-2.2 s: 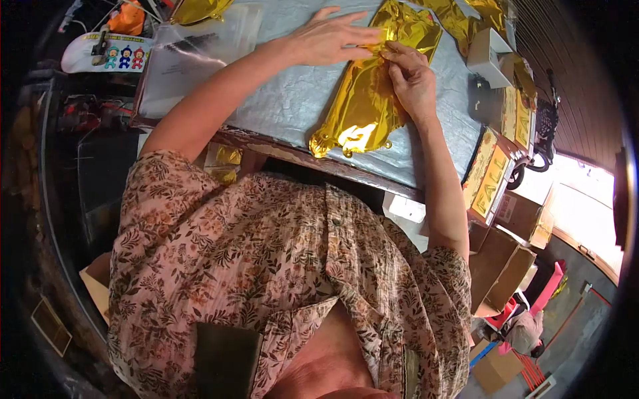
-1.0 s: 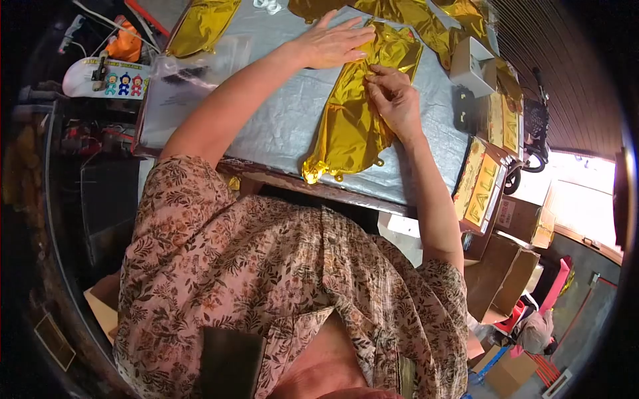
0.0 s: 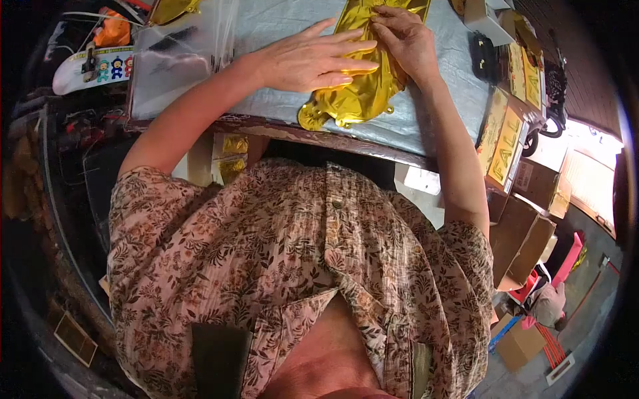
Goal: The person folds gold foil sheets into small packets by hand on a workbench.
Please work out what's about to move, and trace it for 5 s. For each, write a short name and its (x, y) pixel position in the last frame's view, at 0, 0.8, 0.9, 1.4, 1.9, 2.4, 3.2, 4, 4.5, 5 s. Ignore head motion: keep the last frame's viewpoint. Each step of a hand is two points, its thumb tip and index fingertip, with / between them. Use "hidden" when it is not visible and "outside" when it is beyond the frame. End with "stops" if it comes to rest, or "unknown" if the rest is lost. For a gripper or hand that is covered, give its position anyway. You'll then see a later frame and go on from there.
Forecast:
gold foil balloon sheet: (369, 55) (370, 44) (373, 45) (370, 47) (368, 49) (374, 47) (382, 36) (382, 47) (384, 24) (388, 24)
left hand: (345, 82)/(374, 63) (332, 49)/(355, 45) (338, 50)/(361, 47) (322, 52)/(355, 54) (310, 108)/(336, 112) (336, 48)/(357, 48) (334, 41)/(355, 33) (335, 55)/(348, 51) (347, 45)/(340, 31) (352, 43)/(339, 38)
right hand: (376, 29)/(375, 14) (378, 27)/(375, 16) (378, 27)/(376, 16) (378, 27)/(374, 17) (378, 27)/(375, 16) (378, 27)/(376, 17) (416, 75)/(411, 56) (414, 79)/(413, 69) (414, 73)/(414, 69) (413, 70)/(415, 69)

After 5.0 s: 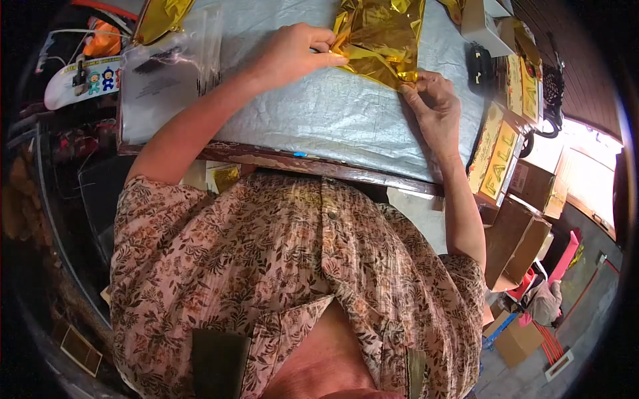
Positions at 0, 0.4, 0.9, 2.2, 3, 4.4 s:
gold foil balloon sheet: (379, 40) (378, 38) (376, 35) (371, 32) (365, 26) (369, 29)
left hand: (341, 63)/(328, 57) (338, 63)/(327, 51) (335, 64)/(327, 46) (333, 71)/(334, 53) (328, 65)/(325, 47) (337, 14)/outside

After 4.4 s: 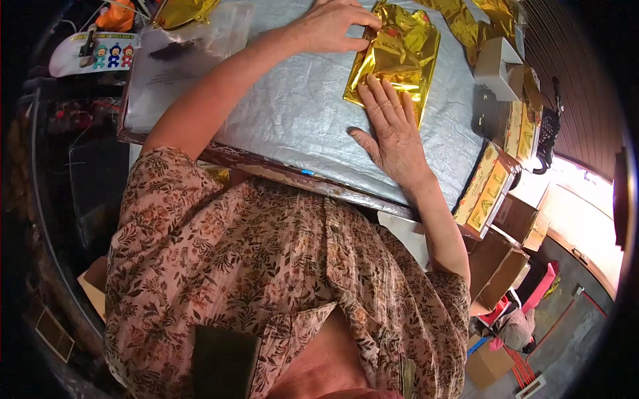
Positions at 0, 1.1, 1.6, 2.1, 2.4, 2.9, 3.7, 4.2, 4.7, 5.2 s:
gold foil balloon sheet: (394, 62) (397, 64) (400, 65) (396, 70) (400, 72) (394, 79) (364, 99) (359, 98) (359, 99) (359, 104)
left hand: (366, 40)/(377, 25) (383, 26)/(390, 10) (367, 72)/(382, 47) (367, 72)/(388, 51) (367, 75)/(387, 52) (380, 42)/(405, 14) (395, 76)/(402, 68) (358, 68)/(378, 44) (360, 69)/(381, 58) (360, 73)/(382, 57)
right hand: (352, 133)/(364, 86) (352, 132)/(364, 85) (354, 130)/(368, 85) (406, 113)/(414, 83) (434, 73)/(440, 47) (433, 110)/(440, 108) (416, 62)/(411, 49) (409, 60)/(409, 46) (409, 49)/(413, 40) (403, 72)/(409, 53)

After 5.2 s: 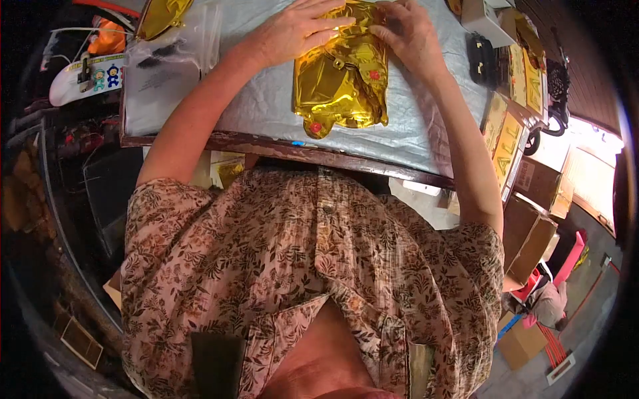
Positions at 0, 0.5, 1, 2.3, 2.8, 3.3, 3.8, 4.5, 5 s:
gold foil balloon sheet: (341, 68) (343, 66) (343, 72) (340, 77) (345, 73) (344, 75) (341, 81) (343, 81) (343, 86)
left hand: (334, 36)/(352, 16) (337, 30)/(356, 16) (362, 52)/(377, 14) (367, 66)/(386, 33) (365, 68)/(381, 22) (367, 67)/(380, 23) (368, 73)/(389, 36) (366, 82)/(390, 38) (363, 91)/(390, 34)
right hand: (380, 28)/(382, 9) (375, 60)/(376, 29) (380, 63)/(378, 29) (360, 128)/(360, 91) (411, 98)/(402, 65) (402, 84)/(390, 54) (360, 127)/(361, 94) (415, 118)/(408, 82) (391, 109)/(388, 82)

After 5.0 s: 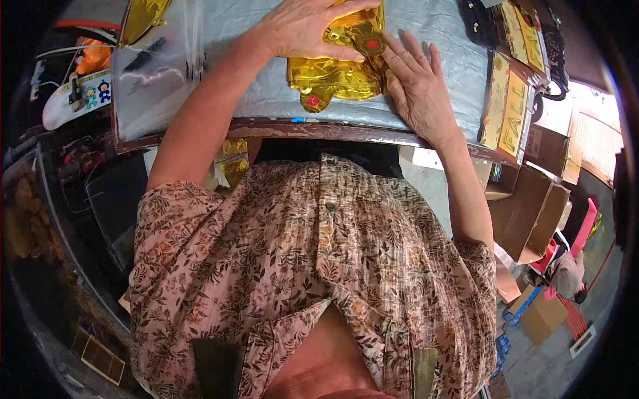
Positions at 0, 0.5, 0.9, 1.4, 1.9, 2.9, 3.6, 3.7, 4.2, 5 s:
left hand: (359, 58)/outside (352, 32)/outside (349, 5)/outside outside/(342, 1) (362, 34)/outside (357, 28)/(369, 9) (359, 32)/(358, 9) stops
right hand: (390, 74)/(383, 47) (381, 74)/(377, 41) (382, 72)/(377, 40) (364, 71)/(354, 36) (361, 72)/(353, 36) (378, 88)/(363, 66) (366, 49)/(386, 54) (368, 47)/(384, 52) (373, 56)/(378, 56) (391, 47)/(372, 31)

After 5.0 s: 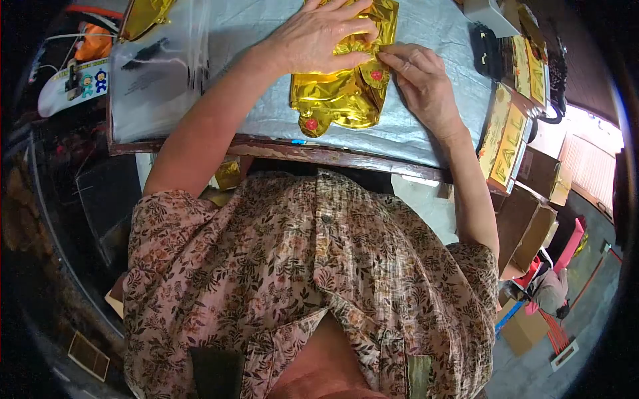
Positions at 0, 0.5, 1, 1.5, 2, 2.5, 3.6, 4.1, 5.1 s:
gold foil balloon sheet: (344, 68) (343, 64) (345, 58) (349, 48) (346, 50) (345, 23) (341, 25) (349, 27) (334, 24)
left hand: (367, 57)/(369, 28) (348, 35)/(358, 7) (292, 62)/(326, 49) (317, 78)/(358, 55) (292, 56)/(310, 39) (292, 61)/(289, 53) (318, 42)/(309, 20) (350, 59)/(377, 32) (315, 27)/outside
right hand: (399, 73)/(382, 56) (398, 75)/(379, 62) (398, 75)/(383, 61) (397, 78)/(389, 59) (390, 73)/(387, 60) (387, 70)/(385, 57) (384, 54)/(389, 57) (385, 55)/(388, 55) (345, 88)/(365, 30)

